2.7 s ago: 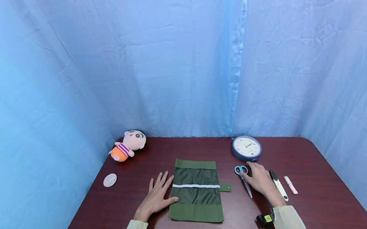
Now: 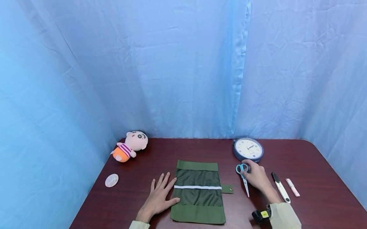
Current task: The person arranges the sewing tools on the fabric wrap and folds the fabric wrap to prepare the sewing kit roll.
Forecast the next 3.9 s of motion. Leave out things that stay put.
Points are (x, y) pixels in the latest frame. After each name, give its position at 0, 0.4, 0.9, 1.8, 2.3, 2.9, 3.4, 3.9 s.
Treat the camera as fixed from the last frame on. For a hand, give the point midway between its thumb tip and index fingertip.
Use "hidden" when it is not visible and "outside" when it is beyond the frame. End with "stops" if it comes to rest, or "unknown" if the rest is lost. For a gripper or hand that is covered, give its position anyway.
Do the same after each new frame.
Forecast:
blue-handled scissors: (244, 177) (238, 173) (229, 172) (215, 169) (207, 168) (196, 168) (191, 168) (189, 172)
right hand: (244, 166) (239, 160) (231, 160) (217, 157) (210, 157) (199, 158) (194, 159) (192, 162)

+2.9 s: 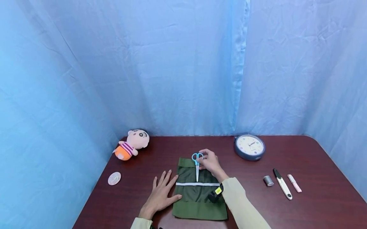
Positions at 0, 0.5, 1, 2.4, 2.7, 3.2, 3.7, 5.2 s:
blue-handled scissors: (197, 165) (192, 166) (191, 169) (189, 183) (189, 184) stops
right hand: (200, 155) (195, 156) (193, 160) (192, 173) (191, 175) (191, 177) (192, 177) (217, 164)

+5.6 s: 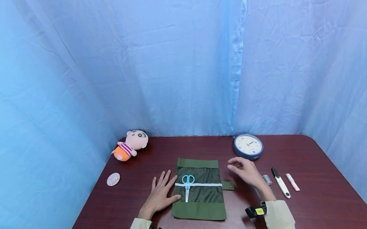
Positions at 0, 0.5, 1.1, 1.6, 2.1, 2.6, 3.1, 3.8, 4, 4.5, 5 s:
gray thread spool: (267, 180) (267, 180) (267, 180) (266, 179) (265, 179) (264, 176) (259, 175) (240, 172) (235, 171) (222, 170) (209, 173)
right hand: (230, 164) (248, 161) (264, 169) (266, 175) (265, 176) (263, 172) (258, 172) (240, 169) (236, 168) (222, 168) (211, 170)

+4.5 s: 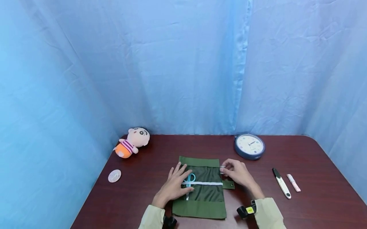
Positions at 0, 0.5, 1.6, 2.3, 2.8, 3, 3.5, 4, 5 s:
gray thread spool: (222, 170) (210, 172) (204, 174) (202, 175) (202, 177) stops
left hand: (196, 178) (202, 180) (201, 183) stops
right hand: (223, 168) (212, 170) (206, 171) (205, 173) (203, 176) (202, 177) (201, 176) (201, 175) (201, 173)

